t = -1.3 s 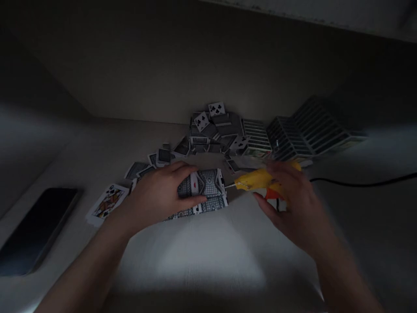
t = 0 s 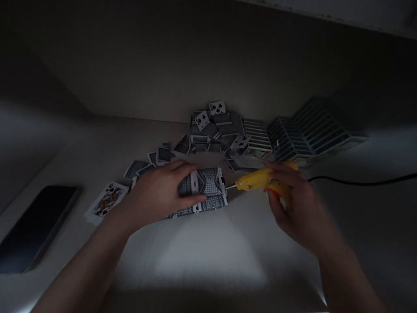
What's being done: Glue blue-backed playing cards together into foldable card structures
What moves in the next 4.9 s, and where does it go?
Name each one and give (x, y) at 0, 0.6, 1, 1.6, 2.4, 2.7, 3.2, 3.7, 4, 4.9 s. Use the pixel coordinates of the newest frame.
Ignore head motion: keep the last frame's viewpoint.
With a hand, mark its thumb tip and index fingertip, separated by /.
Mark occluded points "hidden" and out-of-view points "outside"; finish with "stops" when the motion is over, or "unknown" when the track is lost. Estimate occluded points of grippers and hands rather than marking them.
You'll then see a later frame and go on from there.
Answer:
yellow hot glue gun: (264, 179) (269, 177) (265, 177) (238, 184) (229, 189) (228, 190) (220, 186) (227, 186) (220, 185) (215, 184)
blue-backed playing card structure: (195, 189) (195, 186) (191, 201) (184, 229) (200, 225) stops
right hand: (271, 194)/(267, 177) (270, 191)/(277, 165) (262, 189)/(273, 161) (236, 199)/(237, 174) (249, 203)/(228, 185) (246, 201)/(227, 184) (240, 195)/(212, 186) (246, 194)/(222, 182) (242, 192)/(217, 182) (231, 195)/(211, 178)

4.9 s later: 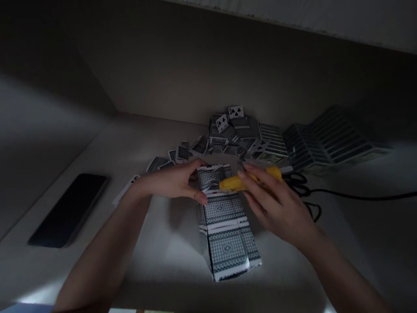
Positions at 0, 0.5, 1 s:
left hand: (208, 203)/(213, 173) (207, 209)/(223, 168) (207, 213)/(221, 162)

